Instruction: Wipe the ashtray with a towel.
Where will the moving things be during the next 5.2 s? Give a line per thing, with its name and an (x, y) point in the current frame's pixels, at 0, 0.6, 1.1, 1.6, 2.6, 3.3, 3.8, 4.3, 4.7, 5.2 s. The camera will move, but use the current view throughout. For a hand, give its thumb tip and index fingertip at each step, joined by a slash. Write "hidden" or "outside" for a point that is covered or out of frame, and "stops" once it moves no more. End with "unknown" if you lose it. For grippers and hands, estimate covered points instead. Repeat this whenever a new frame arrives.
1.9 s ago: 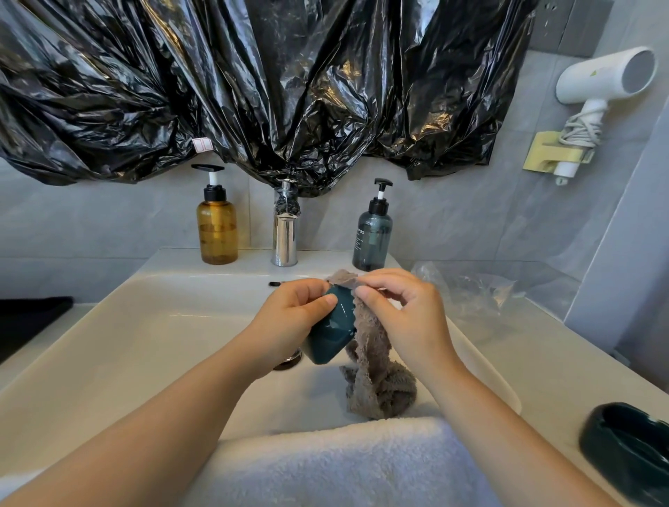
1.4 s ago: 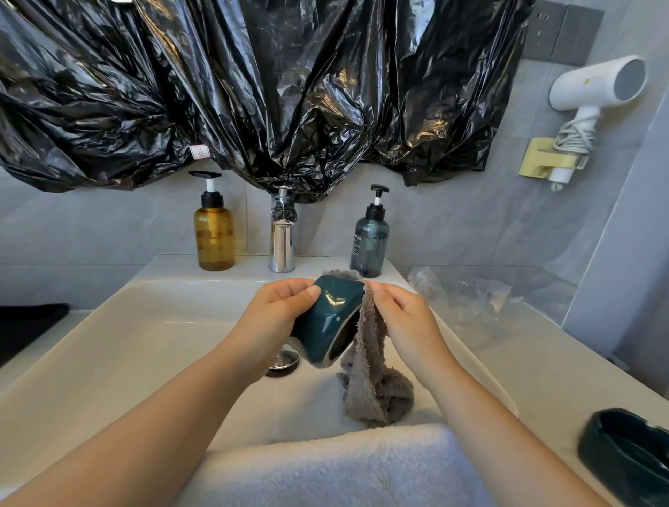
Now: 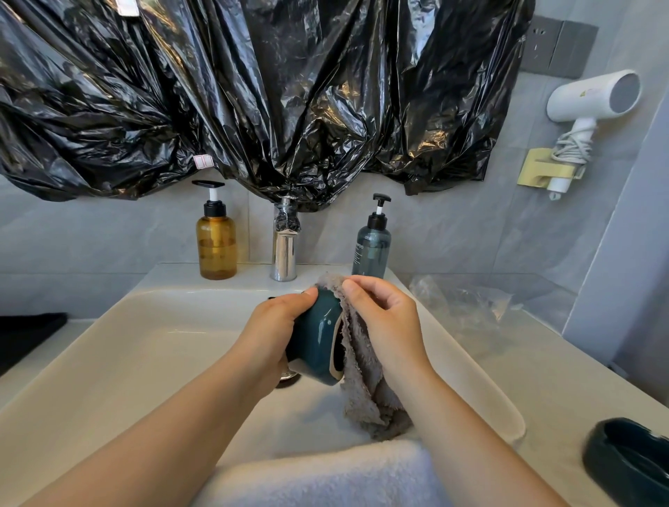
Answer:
dark teal ceramic ashtray: (315, 335) (312, 308) (315, 324) (298, 313) (312, 317) (304, 323) (312, 325) (303, 319) (293, 336) (294, 338)
small gray-brown towel: (369, 376) (375, 385) (370, 375) (351, 377) (370, 376) (359, 376) (362, 387) (359, 392) (375, 399) (369, 404)
left hand: (319, 291)/(330, 305) (291, 271)/(310, 276) (310, 284)/(323, 295) (284, 277)/(305, 286) (290, 279)/(308, 284) (294, 282)/(314, 291) (298, 285)/(317, 294) (287, 285)/(304, 292) (283, 288)/(285, 309) (286, 291)/(287, 310)
right hand: (346, 284)/(341, 279) (365, 310)/(364, 306) (360, 285)/(361, 282) (316, 325)/(310, 321) (370, 294)/(367, 284) (324, 309)/(320, 298) (343, 316)/(341, 311) (324, 342)/(316, 338) (375, 354)/(382, 319) (352, 384)/(383, 383)

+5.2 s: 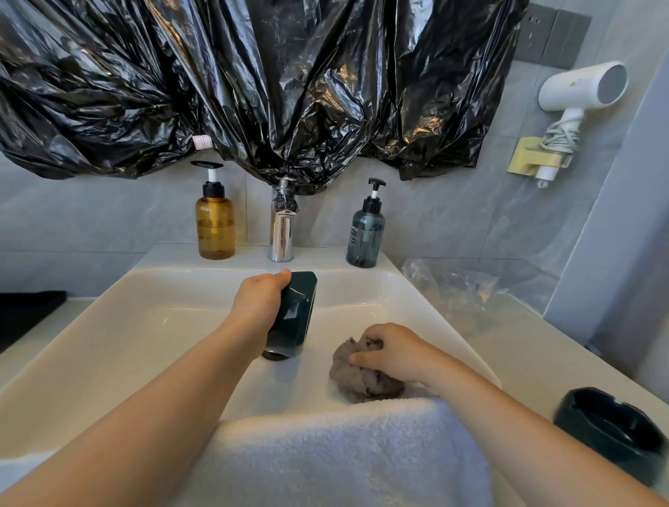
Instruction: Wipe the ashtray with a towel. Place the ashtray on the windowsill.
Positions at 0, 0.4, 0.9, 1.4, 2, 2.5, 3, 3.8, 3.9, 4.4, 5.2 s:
dark teal ceramic ashtray: (293, 313) (307, 295) (418, 485) outside outside outside outside outside outside outside outside
small gray-brown towel: (362, 372) (412, 335) (561, 493) outside stops
left hand: (285, 268)/(286, 286) (304, 258)/(308, 279) (433, 430)/(400, 498) outside outside outside outside outside outside outside outside
right hand: (346, 355)/(375, 353) (405, 301)/(416, 304) (579, 479)/outside (562, 472)/(511, 463) (509, 476)/outside (378, 472)/outside outside/(8, 476) outside outside stops

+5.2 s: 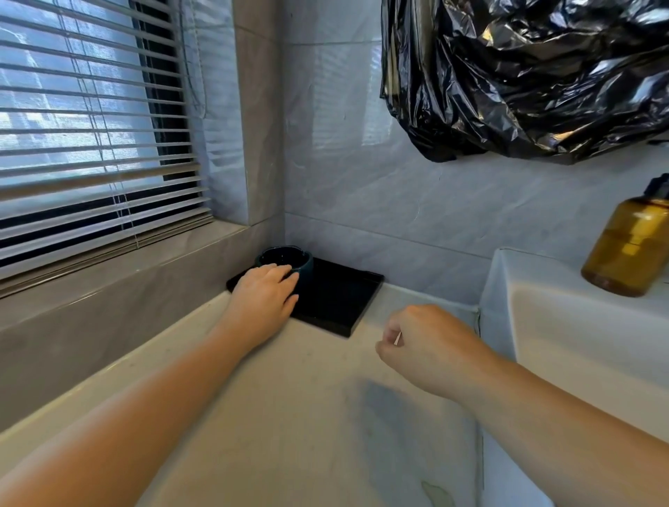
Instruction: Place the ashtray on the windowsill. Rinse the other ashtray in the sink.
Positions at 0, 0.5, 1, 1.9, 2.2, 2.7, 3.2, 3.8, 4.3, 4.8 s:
left hand: (297, 292)/(296, 269) (295, 288)/(287, 262) (299, 307)/(298, 281) unknown
right hand: (382, 336)/(388, 345) (384, 338)/(391, 346) (418, 313)/(415, 320) unknown

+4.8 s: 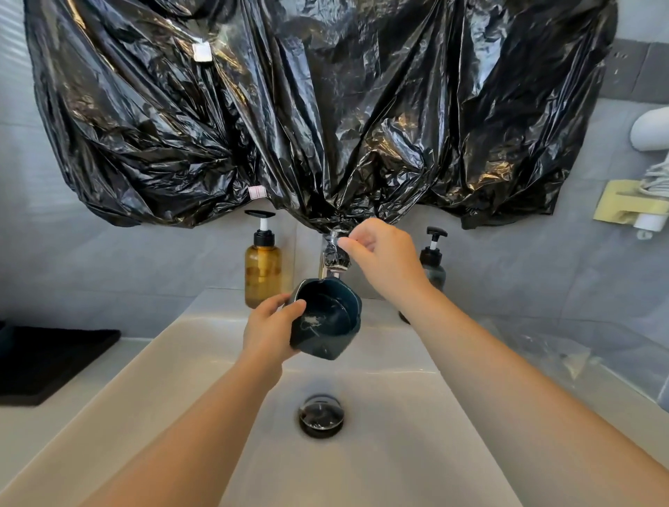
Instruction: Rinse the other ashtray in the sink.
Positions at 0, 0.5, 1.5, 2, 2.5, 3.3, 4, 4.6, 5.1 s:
dark teal ceramic ashtray: (325, 317) (332, 325) (344, 364) (345, 357) (352, 346) (384, 290) (332, 337) (325, 341) (327, 331)
chrome faucet lever: (337, 237) (334, 218) stops
left hand: (301, 303)/(294, 294) (306, 303)/(305, 297) (291, 299)/(288, 309) (284, 298)/(288, 310) (284, 297)/(290, 311) (286, 298)/(291, 310) (310, 308)/(307, 313) (313, 292)/(303, 297) (314, 303)/(305, 319)
right hand: (341, 237)/(348, 241) (332, 199)/(350, 220) (362, 324)/(352, 342) (368, 322)/(358, 340) (370, 309)/(361, 331) (386, 283)/(402, 251) (356, 315)/(350, 342) (350, 329)/(333, 341) (350, 329)/(336, 356)

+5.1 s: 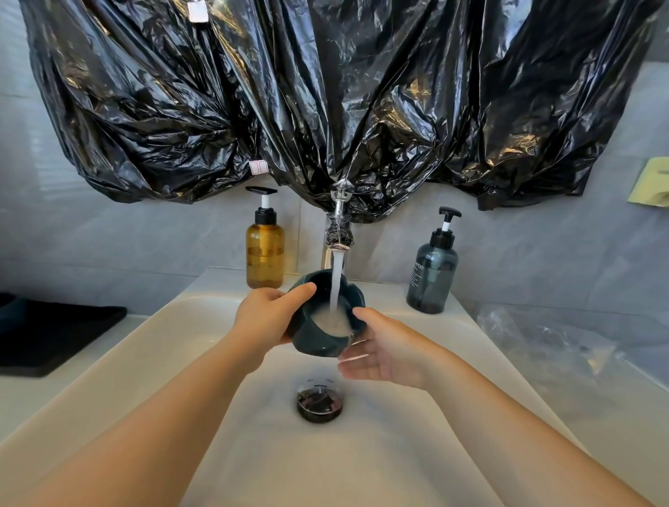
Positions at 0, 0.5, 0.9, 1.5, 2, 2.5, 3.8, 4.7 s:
dark teal ceramic ashtray: (326, 314) (338, 357) (332, 348) (374, 296) (364, 301) (329, 306) (333, 312) (335, 339)
left hand: (314, 284)/(305, 300) (283, 277)/(284, 308) (287, 278)/(285, 307) (286, 275)/(285, 305) (292, 278)/(294, 304) (310, 287)/(305, 291) (333, 291)/(315, 304) (316, 311)/(313, 319)
right hand: (352, 312)/(337, 340) (359, 318)/(352, 340) (358, 316)/(354, 333) (374, 278)/(387, 253) (381, 271)/(382, 270) (362, 289)/(342, 311) (357, 325)/(340, 330) (352, 325)/(349, 344)

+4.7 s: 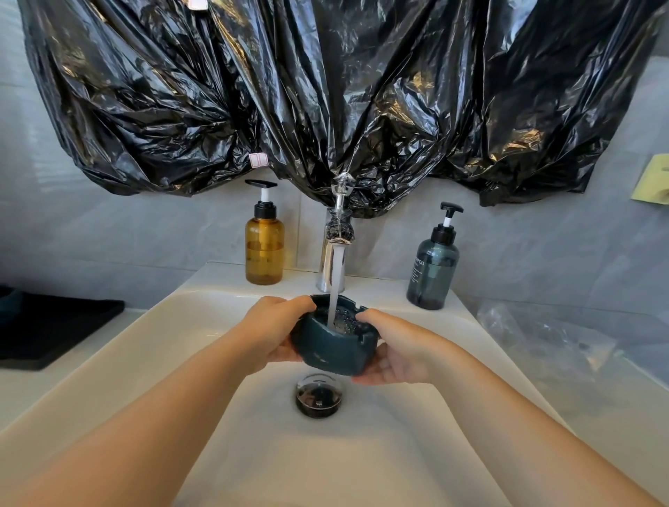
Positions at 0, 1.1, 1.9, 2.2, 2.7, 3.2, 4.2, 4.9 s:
dark teal ceramic ashtray: (334, 335) (333, 321) (337, 331) (341, 331) (357, 326) (343, 323) (328, 326) (327, 313)
left hand: (316, 306)/(313, 313) (292, 287)/(290, 301) (292, 281)/(287, 296) (295, 283)/(291, 299) (354, 336)/(348, 333) (339, 306)/(339, 321) (325, 287)/(325, 297) (316, 279)/(319, 282)
right hand: (352, 321)/(348, 340) (352, 276)/(350, 303) (363, 299)/(356, 317) (367, 299)/(360, 316) (372, 293)/(362, 312) (366, 278)/(344, 314) (351, 281)/(334, 295) (346, 283)/(330, 301)

